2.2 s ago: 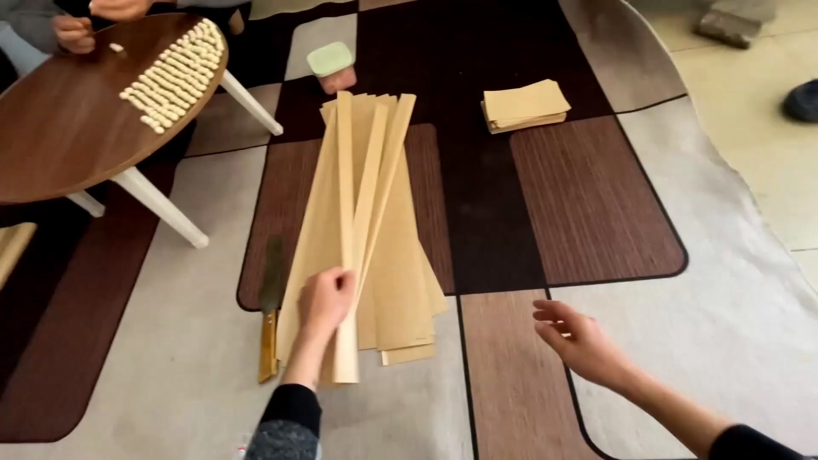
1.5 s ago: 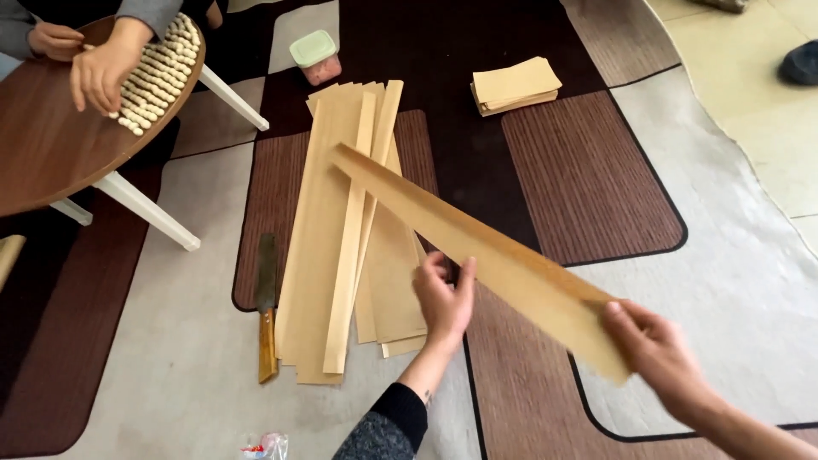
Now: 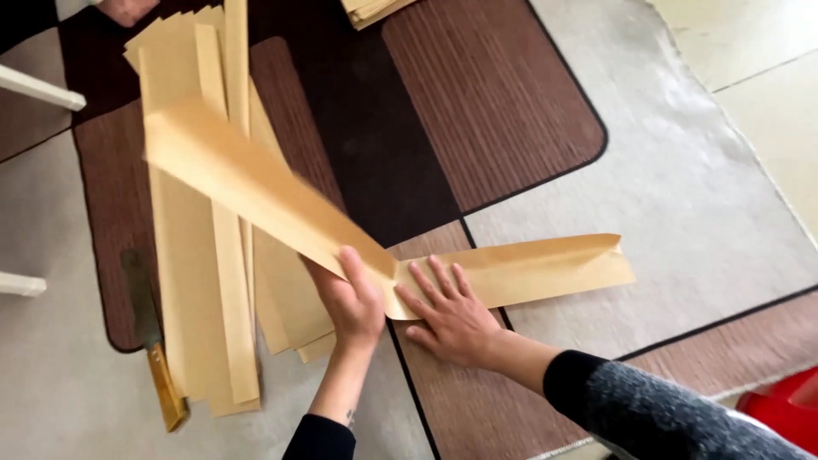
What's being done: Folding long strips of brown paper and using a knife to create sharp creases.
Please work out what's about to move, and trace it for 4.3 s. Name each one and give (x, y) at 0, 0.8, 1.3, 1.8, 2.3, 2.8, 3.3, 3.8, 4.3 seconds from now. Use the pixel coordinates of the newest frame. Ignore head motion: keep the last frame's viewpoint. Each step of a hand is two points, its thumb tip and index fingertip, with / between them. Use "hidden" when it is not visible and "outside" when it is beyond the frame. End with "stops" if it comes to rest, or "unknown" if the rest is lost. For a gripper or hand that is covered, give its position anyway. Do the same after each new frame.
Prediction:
brown paper strip: (390, 279) (515, 291) (372, 273) (457, 304) (444, 298) (496, 292) (495, 296) (497, 294) (499, 311)
left hand: (350, 253)/(304, 227) (485, 304)/(516, 268) (309, 222)/(303, 216) (347, 287)/(334, 296) (348, 286)/(332, 285) (470, 296)/(505, 264) (481, 321)/(501, 282) (496, 311)/(497, 275) (494, 320)/(496, 283)
right hand: (408, 332)/(399, 288) (557, 332)/(557, 280) (538, 311)/(529, 256) (476, 305)/(454, 277) (462, 311)/(441, 280) (533, 319)/(537, 288) (573, 330)/(580, 321) (616, 272)/(613, 283) (604, 294)/(606, 312)

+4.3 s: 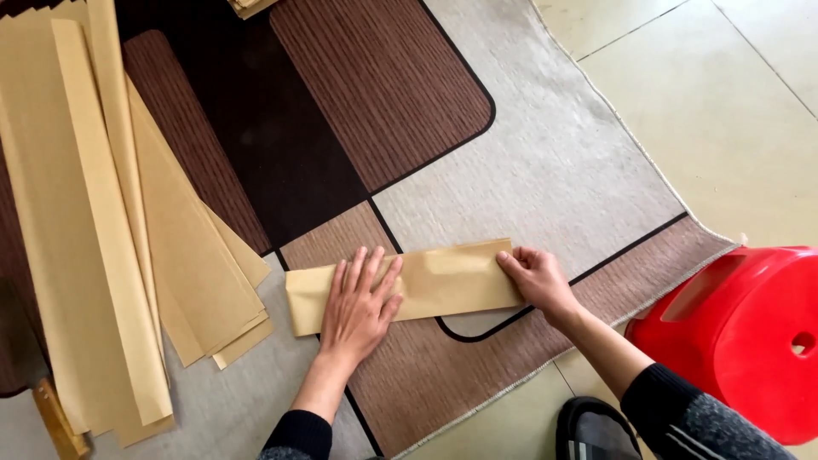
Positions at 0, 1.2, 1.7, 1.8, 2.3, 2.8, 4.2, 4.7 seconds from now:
brown paper strip: (406, 286) (404, 290) (404, 287) (403, 287) (453, 276) stops
left hand: (402, 296)/(401, 260) (402, 299)/(399, 263) (401, 297)/(398, 260) (400, 297)/(397, 260) (360, 320)/(355, 281) (348, 320)/(341, 292) (339, 302)/(333, 275) (353, 338)/(342, 291)
right hand: (498, 255)/(502, 271) (497, 255)/(498, 270) (496, 253)/(498, 269) (495, 253)/(497, 269) (544, 237)/(541, 245) stops

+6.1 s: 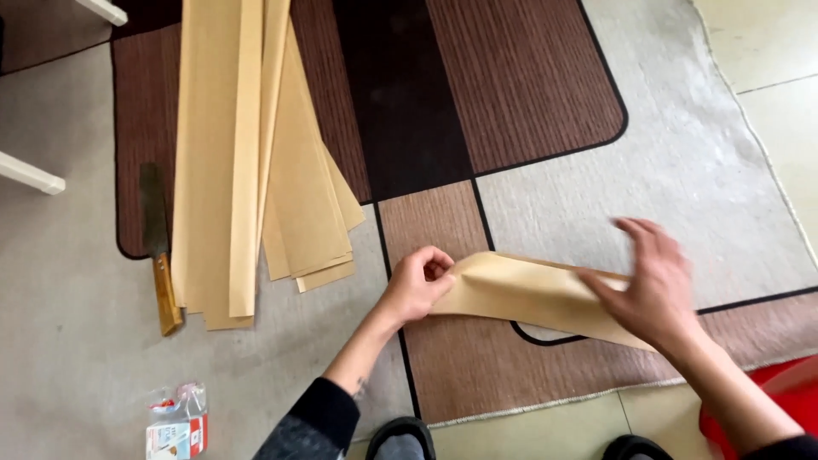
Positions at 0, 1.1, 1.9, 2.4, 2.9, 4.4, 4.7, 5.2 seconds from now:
brown paper strip: (543, 296) (527, 305) (585, 271) (636, 283) (655, 293) (587, 300) (599, 299) (581, 299)
knife with wooden handle: (160, 250) (160, 250) (165, 243) (155, 200) (448, 239) (457, 228) (445, 235) (452, 236)
left hand: (450, 280)/(452, 272) (439, 270)/(424, 291) (196, 289)/(162, 276) (189, 237)/(177, 263) (425, 274)/(408, 259) (449, 258)/(432, 222) (434, 263)/(415, 227) (440, 264)/(421, 230)
right hand: (575, 275)/(617, 220) (525, 297)/(536, 313) (582, 258)/(584, 277) (629, 239)/(633, 258) (649, 233)/(651, 248) (577, 258)/(589, 276) (593, 256)/(595, 271) (573, 266)/(582, 282)

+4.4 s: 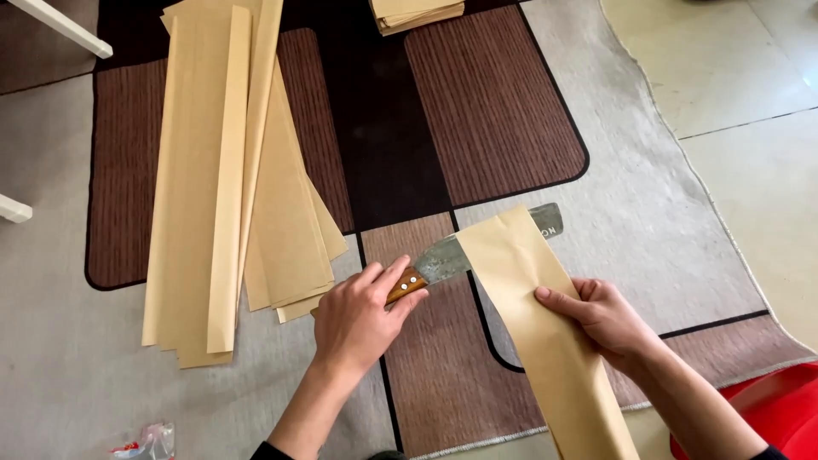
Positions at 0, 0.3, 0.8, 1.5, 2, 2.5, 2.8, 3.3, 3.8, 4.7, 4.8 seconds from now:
brown paper strip: (550, 335) (560, 334) (544, 335) (550, 336) (549, 336) (542, 323) (513, 295) (498, 248) (441, 172) (485, 218) (478, 222)
brown paper strip half: hidden hidden hidden hidden hidden hidden hidden (540, 236) (550, 238) (573, 244) (573, 244)
knife with wooden handle: (435, 263) (423, 270) (429, 271) (419, 277) (392, 259) (299, 254) (304, 267) stops
left hand: (423, 295)/(406, 260) (409, 300)/(390, 265) (414, 301)/(396, 268) (400, 305)/(384, 270) (365, 291)/(349, 259) (297, 290)/(274, 280) (390, 276)/(374, 252) (482, 231)/(475, 243) (433, 143)/(439, 138) (464, 244)/(430, 197) (423, 218)/(369, 193)
right hand: (539, 295)/(551, 312) (553, 294)/(555, 308) (536, 303)/(544, 318) (539, 302)/(545, 318) (534, 308)/(537, 322) (532, 296)/(533, 305) (515, 274)/(512, 289) (551, 233)/(541, 249) unknown

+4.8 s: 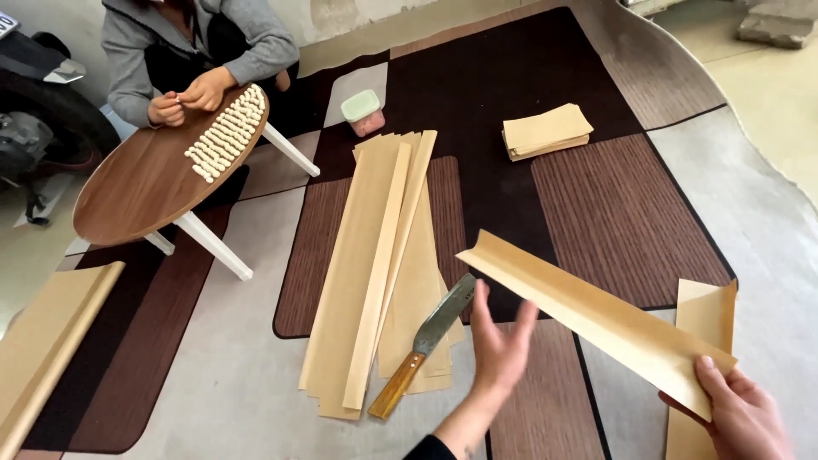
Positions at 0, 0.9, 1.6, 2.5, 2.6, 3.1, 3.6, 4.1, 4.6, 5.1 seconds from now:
brown paper strip: (594, 317) (580, 392) (574, 408) (577, 416) (579, 417) (585, 419) (586, 424) (576, 426) (586, 396) (585, 402)
left hand: (533, 306)/(487, 280) (529, 376)/(539, 329) (570, 427)/(563, 385) (532, 415)/(538, 380) (532, 415)/(538, 380) (534, 418)/(541, 381) (533, 415)/(541, 388) (530, 409)/(534, 382) unknown
right hand: (709, 357)/(695, 376) (616, 395)/(621, 415) (616, 418)/(621, 434) (630, 425)/(629, 437) (633, 426)/(631, 438) (640, 430)/(637, 441) (644, 435)/(646, 452) (633, 433)/(639, 455) (638, 420)/(639, 435) (651, 413)/(652, 425)

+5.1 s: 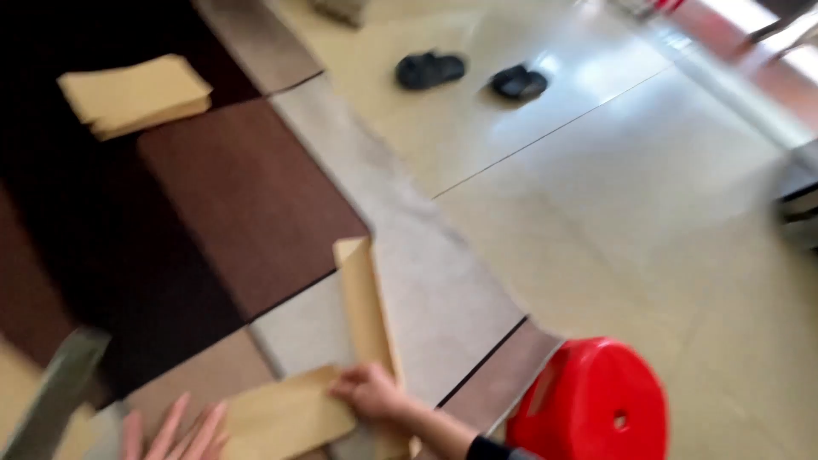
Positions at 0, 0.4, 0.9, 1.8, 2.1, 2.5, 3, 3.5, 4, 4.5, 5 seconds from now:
brown paper strip: (281, 415) (291, 415) (286, 403) (323, 389) (337, 362) (355, 337) (353, 340) (336, 351) (300, 400) (319, 390) (303, 404)
knife with wooden handle: (54, 402) (54, 402) (54, 402) outside outside (123, 438) (154, 442) (167, 431) (201, 410) (173, 436) (176, 425)
left hand: (224, 436)/(219, 405) outside/(235, 406) (219, 417)/(207, 402) (98, 455)/(75, 440) outside outside outside outside/(136, 448) (202, 447)/(170, 416) outside/(137, 439) outside/(145, 425)
right hand: (337, 387)/(341, 396) (329, 389)/(341, 403) (332, 377)/(339, 394) (340, 401)/(349, 404) (357, 370)/(356, 373) (370, 348)/(370, 352) (368, 347)/(372, 352) (349, 366)/(358, 369) (314, 419)/(333, 423) (335, 398)/(348, 403) (324, 414)/(341, 418)

